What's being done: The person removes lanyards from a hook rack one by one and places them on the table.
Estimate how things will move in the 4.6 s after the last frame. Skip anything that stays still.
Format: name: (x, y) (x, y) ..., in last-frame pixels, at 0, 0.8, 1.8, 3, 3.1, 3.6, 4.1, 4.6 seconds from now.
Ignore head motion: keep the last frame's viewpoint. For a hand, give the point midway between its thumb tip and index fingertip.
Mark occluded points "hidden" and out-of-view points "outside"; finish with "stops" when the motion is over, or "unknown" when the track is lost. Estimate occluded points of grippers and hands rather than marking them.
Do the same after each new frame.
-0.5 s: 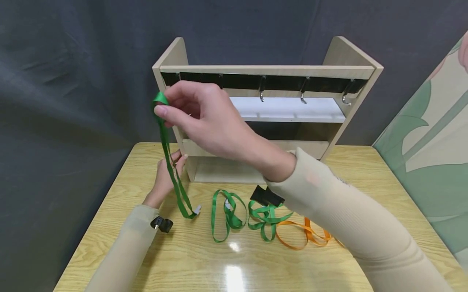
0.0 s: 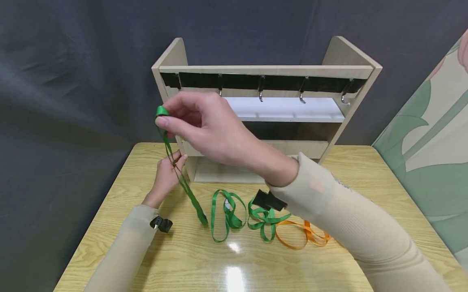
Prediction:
green lanyard: (176, 172) (172, 198) (186, 211) (194, 219) (194, 220) (193, 226) (191, 231) (189, 234)
right hand: (165, 124) (165, 153) (191, 166) (196, 184) (196, 186) (193, 201) (190, 214) (190, 227)

